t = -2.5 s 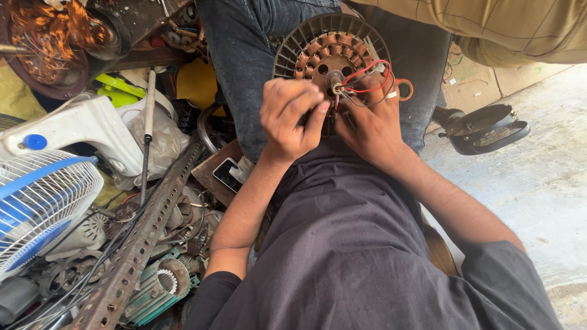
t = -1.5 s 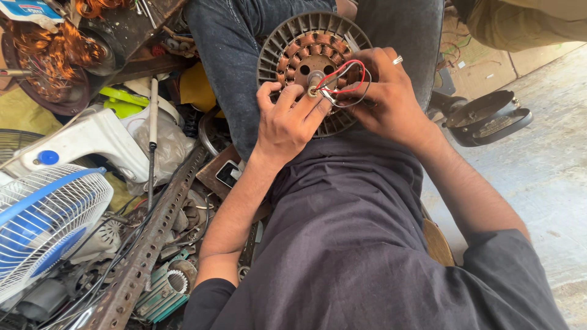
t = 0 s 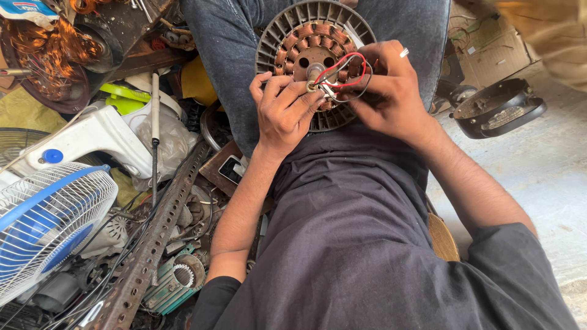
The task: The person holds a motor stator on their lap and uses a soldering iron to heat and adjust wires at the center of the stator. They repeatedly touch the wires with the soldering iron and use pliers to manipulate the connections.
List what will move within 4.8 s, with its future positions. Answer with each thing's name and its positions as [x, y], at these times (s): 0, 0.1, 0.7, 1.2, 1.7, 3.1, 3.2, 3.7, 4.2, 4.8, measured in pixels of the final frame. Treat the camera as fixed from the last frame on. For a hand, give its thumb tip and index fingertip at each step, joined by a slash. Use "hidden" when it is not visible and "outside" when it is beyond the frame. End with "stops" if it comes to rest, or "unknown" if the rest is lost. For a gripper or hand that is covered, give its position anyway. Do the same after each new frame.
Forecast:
orange-handled scissors: [360, 46] [359, 45] [361, 45] [360, 45] [357, 44] [356, 47] [356, 47] [359, 50] [403, 73] [359, 45]
right hand: [346, 98]/[341, 82] [343, 96]/[340, 82] [342, 100]/[340, 89] [342, 99]/[341, 87] [340, 102]/[334, 85] [337, 97]/[341, 82] [337, 96]/[341, 82] [338, 94]/[344, 80] [329, 106]/[331, 82] [333, 97]/[328, 83]

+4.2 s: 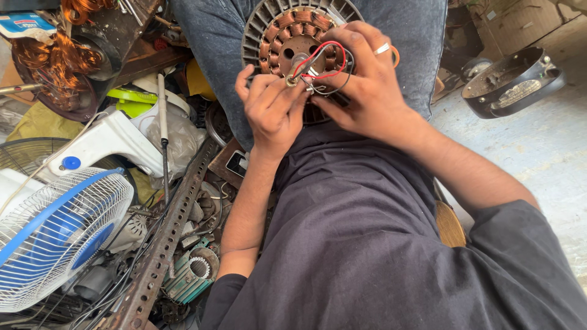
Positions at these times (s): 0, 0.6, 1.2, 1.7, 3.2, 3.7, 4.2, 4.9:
copper-wound motor stator with ribbed housing and lead wires: [301, 52] [297, 51] [294, 51] [288, 54] [255, 51] [255, 49] [272, 44] [263, 55]
orange-handled scissors: [393, 55] [343, 29] [339, 31] [337, 40] [306, 38] [313, 41] [317, 35] [311, 42]
left hand: [310, 88]/[308, 79] [306, 88]/[307, 80] [304, 89]/[306, 87] [292, 97]/[281, 79] [274, 83]/[261, 57] [271, 89]/[255, 63] [282, 106]/[276, 93] [296, 77]/[297, 65]
right hand: [318, 99]/[315, 74] [322, 88]/[313, 75] [317, 87]/[308, 73] [337, 80]/[326, 63] [313, 76]/[310, 68] [323, 68]/[325, 57] [311, 71]/[301, 63] [321, 64]/[315, 56]

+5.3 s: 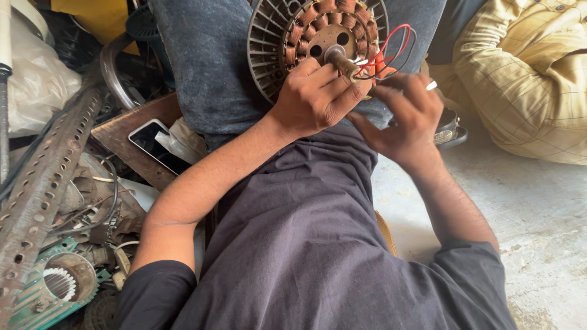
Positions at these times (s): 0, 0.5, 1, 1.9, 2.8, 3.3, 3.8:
copper-wound motor stator with ribbed housing and lead wires: [326, 43] [319, 45] [316, 45] [269, 79] [321, 49] [322, 46] [317, 47]
orange-handled scissors: [380, 64] [370, 60] [363, 60] hidden [384, 60] [377, 61] [369, 57]
right hand: [359, 110]/[374, 92] [366, 86]/[367, 81] [368, 75]/[373, 66] [373, 67]/[383, 73] [386, 75]/[392, 67] [377, 72]/[376, 74] [371, 76]/[361, 74]

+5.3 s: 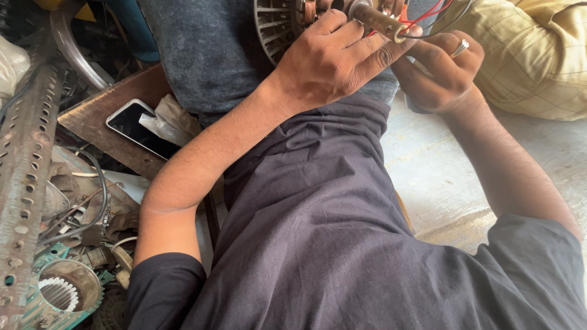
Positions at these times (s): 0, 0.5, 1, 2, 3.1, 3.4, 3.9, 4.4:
copper-wound motor stator with ribbed housing and lead wires: [335, 6] [334, 9] [337, 4] outside outside outside outside outside
orange-handled scissors: [404, 13] [403, 16] [403, 16] [408, 24] stops
left hand: [378, 45]/[412, 37] [376, 49]/[412, 38] [373, 50]/[411, 38] [371, 54]/[413, 39] [366, 51]/[415, 37] [369, 52]/[416, 36] [368, 55]/[412, 39] [370, 58]/[410, 43]
right hand: [400, 54]/[392, 49] [391, 44]/[395, 38] [398, 39]/[411, 22] [383, 64]/[392, 39] [386, 61]/[385, 66] [391, 60]/[398, 44] [392, 58]/[402, 49] [386, 71]/[390, 55]

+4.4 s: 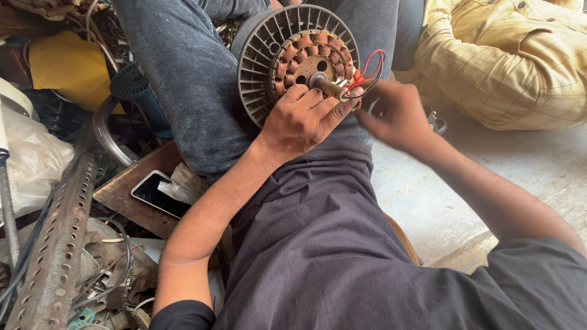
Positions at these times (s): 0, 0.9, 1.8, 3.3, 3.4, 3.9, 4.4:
copper-wound motor stator with ribbed housing and lead wires: [306, 66] [306, 68] [311, 71] [320, 72] [321, 72] [327, 72] [327, 74]
orange-handled scissors: [358, 79] [360, 77] [361, 80] [363, 78] [363, 77] [367, 75] [369, 74]

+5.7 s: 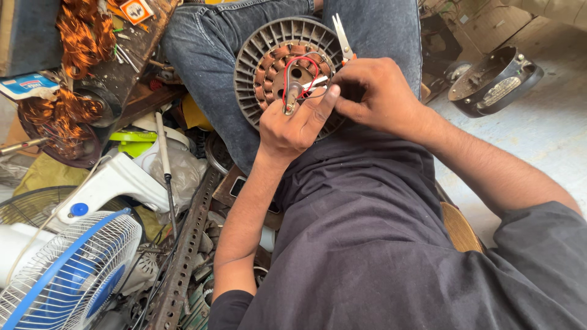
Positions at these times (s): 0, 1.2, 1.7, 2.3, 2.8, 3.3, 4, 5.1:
orange-handled scissors: [348, 53] [328, 51] [328, 46] [332, 51] [331, 49] [345, 48] [348, 45] [350, 46]
left hand: [322, 98]/[335, 83] [304, 107]/[296, 104] [304, 106]/[297, 99] [306, 106]/[298, 101] [308, 115]/[312, 110] [322, 104]/[330, 93] [322, 101]/[330, 89] [325, 98]/[329, 82]
right hand: [333, 98]/[337, 87] [310, 99]/[303, 91] [310, 94]/[302, 82] [314, 102]/[302, 86] [327, 100]/[314, 85] [343, 101]/[339, 89] stops

